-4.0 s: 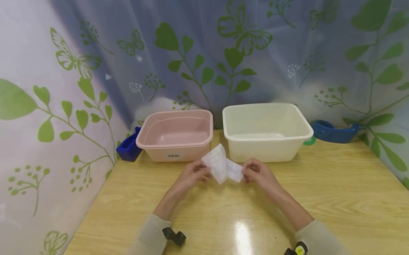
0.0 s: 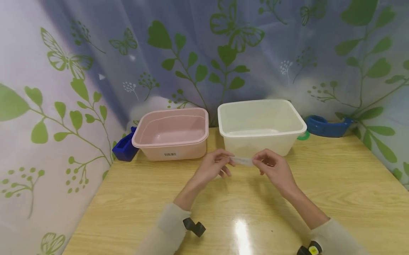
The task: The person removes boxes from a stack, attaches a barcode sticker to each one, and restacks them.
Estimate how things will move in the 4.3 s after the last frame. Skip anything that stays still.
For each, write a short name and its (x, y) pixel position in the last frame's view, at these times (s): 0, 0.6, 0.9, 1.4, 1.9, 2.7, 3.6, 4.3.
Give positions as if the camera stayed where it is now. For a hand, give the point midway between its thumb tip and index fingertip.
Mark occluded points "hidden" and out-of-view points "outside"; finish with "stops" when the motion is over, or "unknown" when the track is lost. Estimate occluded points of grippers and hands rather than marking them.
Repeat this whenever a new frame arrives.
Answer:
white barcode sticker: (242, 161) (247, 159) (250, 157) (254, 156) (260, 155) (259, 152) stops
left hand: (230, 156) (237, 151) (237, 149) (241, 149) (247, 150) stops
right hand: (251, 158) (258, 161) (261, 159) (263, 157) (267, 154) (265, 154) (264, 154) (266, 151)

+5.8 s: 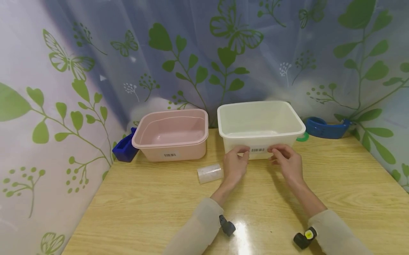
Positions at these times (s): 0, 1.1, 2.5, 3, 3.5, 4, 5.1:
left hand: (247, 149) (247, 151) (249, 151) (252, 153) (248, 151) (251, 149) (216, 145)
right hand: (268, 147) (269, 147) (266, 147) (259, 150) (268, 148) (263, 147) (299, 139)

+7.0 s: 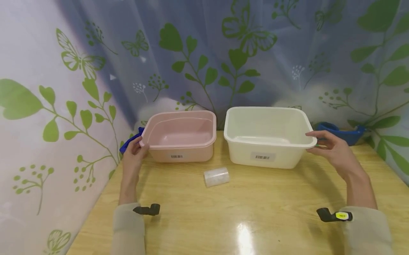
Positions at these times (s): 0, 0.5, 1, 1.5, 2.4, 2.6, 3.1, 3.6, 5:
white barcode sticker: (263, 157) (260, 157) (260, 156) (263, 153) (226, 120) (212, 116) (186, 119) (174, 125) (173, 142)
white plastic tub: (268, 137) (267, 138) (268, 138) (271, 136) (236, 98) (221, 93) (191, 96) (178, 104) (176, 122)
right hand: (301, 140) (301, 148) (302, 146) (308, 137) (280, 108) (265, 103) (231, 101) (215, 107) (208, 126)

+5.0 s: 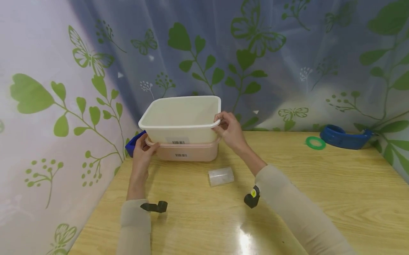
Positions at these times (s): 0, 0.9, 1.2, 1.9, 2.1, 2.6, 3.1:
right hand: (213, 125) (214, 131) (215, 132) (213, 133) (216, 131) (230, 134) (241, 144)

